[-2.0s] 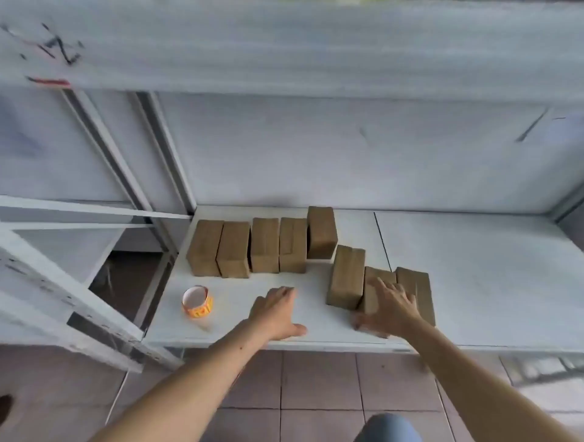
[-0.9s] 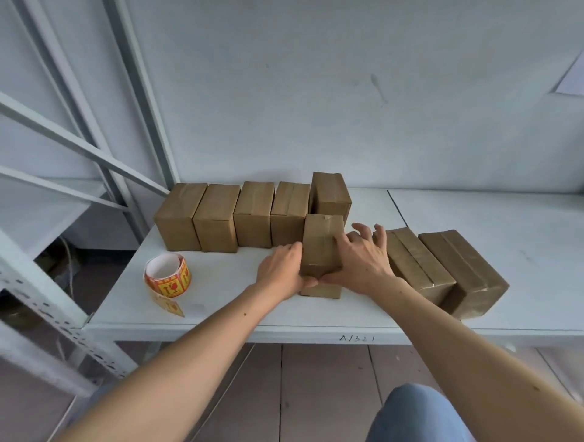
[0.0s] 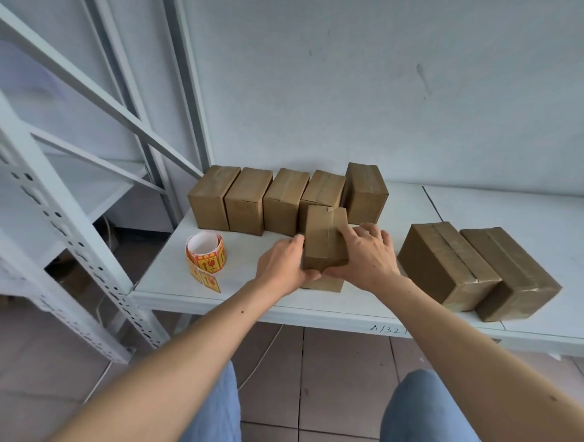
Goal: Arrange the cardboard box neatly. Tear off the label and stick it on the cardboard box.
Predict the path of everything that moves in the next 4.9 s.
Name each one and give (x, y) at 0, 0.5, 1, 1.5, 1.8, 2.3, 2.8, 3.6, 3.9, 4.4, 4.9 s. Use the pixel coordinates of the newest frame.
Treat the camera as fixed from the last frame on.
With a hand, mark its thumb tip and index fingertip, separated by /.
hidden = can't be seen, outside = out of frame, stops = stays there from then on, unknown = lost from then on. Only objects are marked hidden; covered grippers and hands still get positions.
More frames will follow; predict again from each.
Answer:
roll of red and yellow labels: (206, 252) (206, 252) (194, 257) (253, 253) (269, 251) (254, 251) (248, 250) stops
red and yellow fragile sticker: hidden hidden hidden hidden (282, 249) (315, 223) (331, 217) (330, 222) (329, 224) (328, 224) (334, 226)
left hand: (321, 269)/(304, 242) (250, 267)/(246, 236) (179, 274)/(213, 237) (256, 261)/(261, 217) (272, 260)/(279, 217) (254, 252)/(270, 220) (291, 232)/(290, 212) (337, 230)/(314, 217) (329, 231)/(315, 220) (329, 230)/(317, 219) (338, 241)/(324, 230)
right hand: (321, 269)/(340, 231) (309, 264)/(331, 220) (291, 259)/(298, 234) (278, 251)/(281, 235) (281, 242)/(283, 229) (322, 220)/(327, 218) (332, 216)/(339, 211) (327, 222)/(338, 209) (325, 209)/(350, 207) (326, 207)/(347, 212) (335, 231)/(350, 237)

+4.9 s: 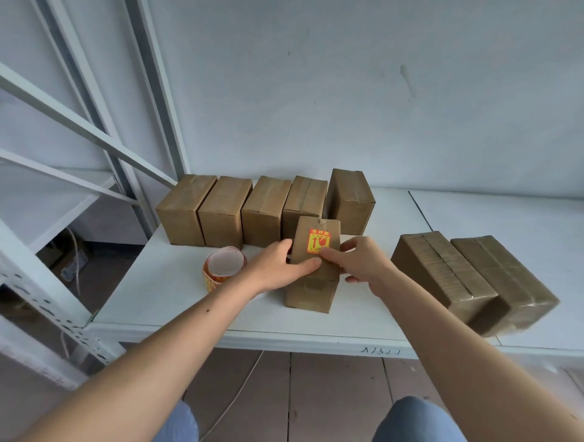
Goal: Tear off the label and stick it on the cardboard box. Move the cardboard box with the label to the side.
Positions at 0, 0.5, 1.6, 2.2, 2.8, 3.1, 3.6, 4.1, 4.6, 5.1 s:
small brown cardboard box: (314, 263) (382, 193) (393, 197) stops
small brown cardboard box: (350, 200) hidden (360, 195) (350, 228) (340, 264) (338, 264) (342, 265) (342, 265) (342, 265) (348, 259)
roll of red and yellow labels: (224, 268) (224, 268) (224, 268) (224, 268) (230, 276) (239, 274) (287, 252) (280, 251) (260, 271) (258, 261)
red and yellow fragile sticker: (318, 241) (386, 169) (395, 181) stops
red and yellow fragile sticker: hidden hidden hidden hidden hidden hidden (299, 247) (311, 243) (356, 229) (348, 235)
left hand: (323, 259)/(308, 245) (395, 235)/(371, 186) (354, 218)/(337, 178) (341, 248)/(326, 226) (239, 308)/(238, 245) (235, 269)/(254, 257) (284, 258)/(291, 251) (283, 251)/(292, 246) (283, 273)/(273, 249) (332, 250)/(320, 250)
right hand: (319, 246)/(336, 250) (391, 179)/(401, 181) (371, 192)/(371, 192) (346, 251)/(364, 226) (327, 269)/(346, 232) (320, 263)/(328, 237) (298, 241)/(299, 226) (313, 234)/(317, 231) (356, 226)/(366, 218) (347, 233)/(359, 222)

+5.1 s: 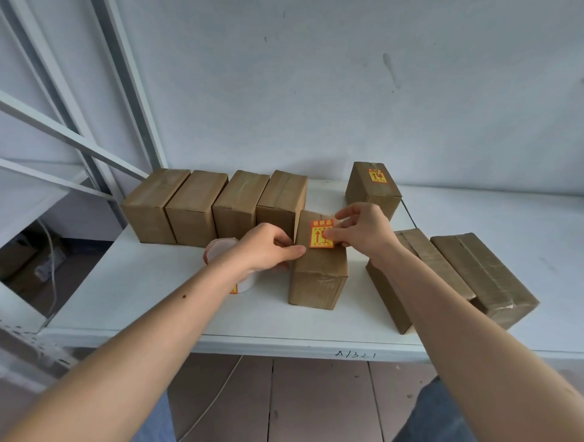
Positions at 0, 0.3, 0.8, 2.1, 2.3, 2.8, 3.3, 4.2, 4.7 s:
small brown cardboard box: (319, 259) (319, 259) (319, 259) (334, 194) (334, 188) (336, 182) stops
small brown cardboard box: (282, 202) (282, 202) (282, 202) (282, 202) (282, 202) (282, 202) (305, 217) (316, 261) (317, 261)
roll of red and yellow labels: (225, 261) (225, 261) (225, 261) (225, 261) (225, 261) (225, 261) (225, 261) (228, 266) (246, 263)
red and yellow fragile sticker: (321, 233) (320, 236) (319, 238) (337, 172) (337, 166) stops
left hand: (305, 249)/(294, 248) (305, 249)/(297, 249) (304, 249)/(299, 251) (325, 195)/(319, 182) (325, 196)/(320, 170) (280, 215)/(254, 189) (300, 238)/(285, 202) (241, 295)/(242, 255) (253, 260)/(267, 234)
right hand: (321, 231)/(335, 219) (318, 233)/(332, 211) (313, 222)/(342, 210) (340, 193)/(346, 185) (346, 183)/(345, 178) (292, 228)/(299, 185) (305, 233)/(324, 199) (313, 285)/(338, 226) (291, 249)/(289, 242)

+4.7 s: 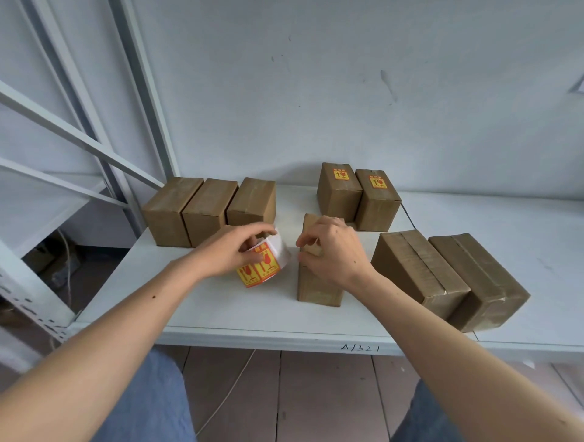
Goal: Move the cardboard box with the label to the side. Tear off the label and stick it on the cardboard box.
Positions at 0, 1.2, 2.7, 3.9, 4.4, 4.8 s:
small brown cardboard box: (320, 260) (320, 260) (326, 261) (308, 200) (309, 190) (309, 190)
roll of red and yellow labels: (257, 262) (244, 266) stops
red and yellow fragile sticker: (265, 261) (330, 228) (329, 243) (311, 184) (310, 178) (310, 178)
left hand: (264, 259)/(277, 235) (262, 267)/(260, 250) (322, 253)/(311, 246) (303, 206)/(292, 188) (253, 187)/(234, 188) (257, 191)/(242, 191)
right hand: (299, 248)/(297, 241) (332, 223)/(335, 225) (321, 224)/(348, 218) (314, 201)/(319, 190) (260, 215)/(276, 192) (270, 220)/(277, 193)

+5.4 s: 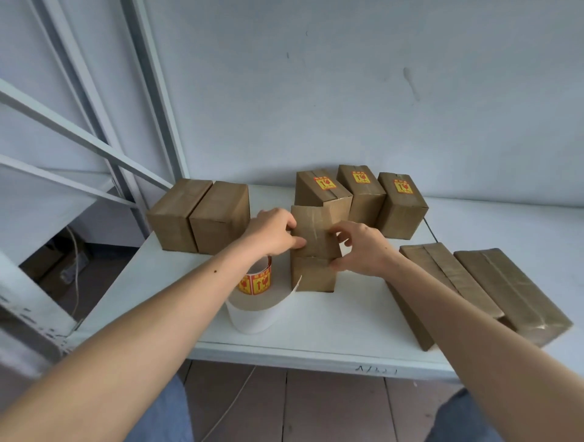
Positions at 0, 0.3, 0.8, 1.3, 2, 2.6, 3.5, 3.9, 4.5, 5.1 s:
small brown cardboard box: (314, 248) (332, 270) (328, 275) (328, 275) (328, 275) (328, 275) (336, 264) stops
roll of red and yellow labels: (253, 275) (253, 275) (252, 273) (236, 265) (260, 251) (257, 252) (248, 268) stops
red and yellow fragile sticker: hidden hidden hidden (229, 278) (275, 246) (307, 224) (333, 237) (333, 240) stops
left hand: (308, 241)/(295, 234) (301, 256)/(301, 244) (224, 276)/(254, 267) (233, 297)/(239, 273) (258, 258)/(267, 246) (256, 256)/(265, 249) (322, 248)/(303, 254) (328, 249)/(304, 255) stops
right hand: (327, 265)/(328, 230) (328, 292)/(339, 236) (284, 320)/(284, 299) (295, 247)/(296, 248) (275, 229)/(275, 215) (319, 215)/(318, 216) (335, 232)/(338, 228) (330, 234)/(337, 229) (327, 224)/(347, 220) (338, 252)/(349, 229)

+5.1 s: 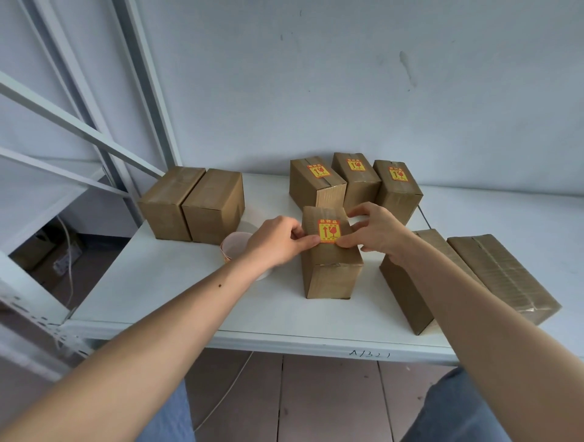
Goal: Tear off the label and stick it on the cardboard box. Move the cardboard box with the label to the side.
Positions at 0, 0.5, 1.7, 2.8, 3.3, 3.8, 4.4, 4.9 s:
small brown cardboard box: (330, 252) (296, 229) (291, 174) (291, 181) stops
taped brown cardboard box: (429, 278) (429, 278) (429, 278) (426, 285) (333, 255) (331, 259) stops
roll of red and yellow labels: (241, 252) (241, 252) (241, 252) (241, 252) (241, 252) (242, 258) (273, 239) (269, 238)
red and yellow fragile sticker: (329, 231) (295, 210) (291, 162) stops
red and yellow fragile sticker: hidden (242, 272) (242, 272) (242, 272) (242, 272) (242, 273) (284, 238) (285, 237)
left hand: (322, 236)/(303, 241) (300, 246)/(272, 228) (313, 189)/(304, 185) (419, 303)/(383, 269) (322, 276)/(306, 237) (228, 253)/(241, 248) (263, 240)/(271, 230) (263, 234)/(267, 227)
right hand: (333, 239)/(344, 216) (304, 243)/(304, 215) (343, 201)/(340, 190) (432, 240)/(425, 241) (340, 228)/(345, 229) (298, 227)/(297, 222) (285, 230)/(287, 218) (293, 227)/(297, 225)

